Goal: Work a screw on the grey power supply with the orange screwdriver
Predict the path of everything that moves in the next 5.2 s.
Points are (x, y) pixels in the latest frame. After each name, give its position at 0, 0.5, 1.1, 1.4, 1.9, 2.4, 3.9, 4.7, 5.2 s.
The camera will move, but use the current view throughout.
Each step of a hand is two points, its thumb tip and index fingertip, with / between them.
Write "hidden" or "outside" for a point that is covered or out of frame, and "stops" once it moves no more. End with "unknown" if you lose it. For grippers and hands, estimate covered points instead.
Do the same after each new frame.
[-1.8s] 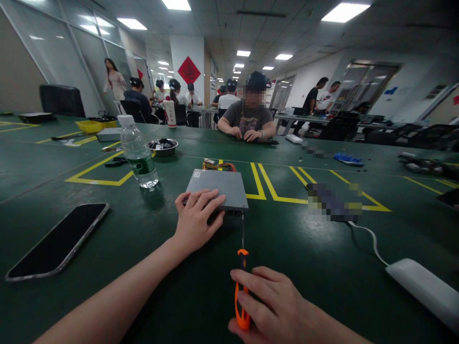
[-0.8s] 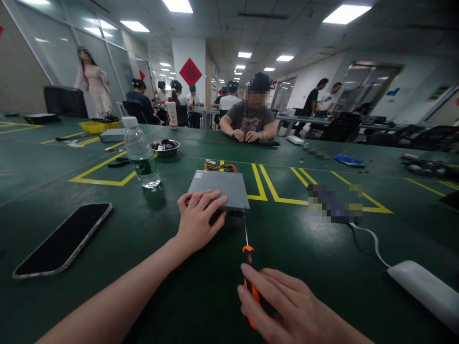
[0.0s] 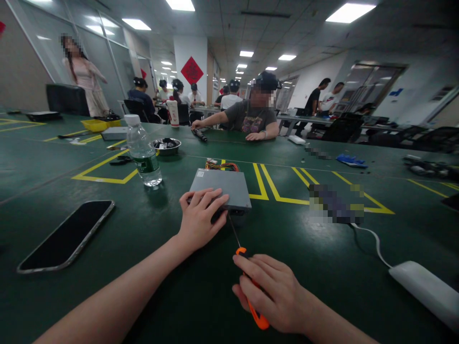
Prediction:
orange and black screwdriver: (245, 263) (239, 258) (229, 258) (232, 260) (231, 260) (229, 262) (231, 259) (230, 258) (234, 258)
right hand: (241, 285)/(240, 286) (232, 309)/(231, 280) (225, 329)/(220, 291) (229, 322)/(230, 300) (227, 322)/(230, 302) (229, 330)/(225, 300) (235, 310)/(226, 296) (230, 319)/(222, 294) (234, 322)/(232, 293)

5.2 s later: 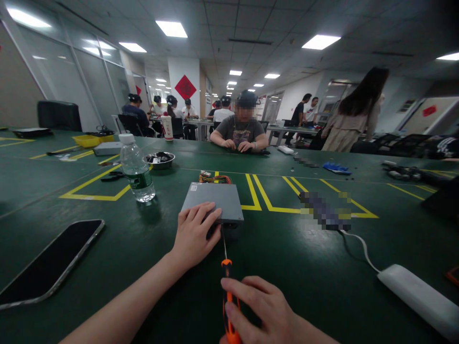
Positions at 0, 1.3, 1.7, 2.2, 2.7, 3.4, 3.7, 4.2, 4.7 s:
orange and black screwdriver: (227, 274) (229, 274) (230, 274) (255, 271) (254, 270) (246, 274) (249, 273) (247, 274) (243, 276)
right hand: (228, 343)/(226, 312) outside/(228, 311) (233, 341)/(233, 308) (264, 333)/(261, 306) (262, 328)/(257, 306) outside/(244, 313) outside/(250, 310) outside/(248, 309) outside/(241, 309)

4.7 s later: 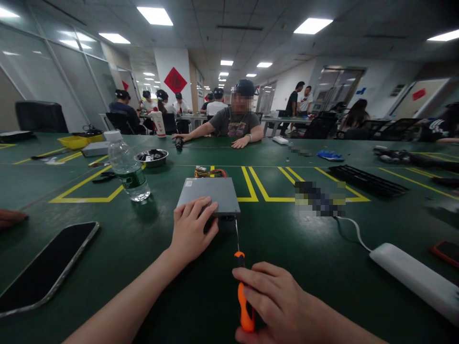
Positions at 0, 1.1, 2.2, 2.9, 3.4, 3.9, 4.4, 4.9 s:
orange and black screwdriver: (241, 266) (245, 262) (299, 247) (243, 247) (243, 247) (243, 247) (247, 255) (233, 268)
right hand: (243, 337)/(241, 297) (252, 339)/(241, 295) (305, 262)/(297, 253) unknown

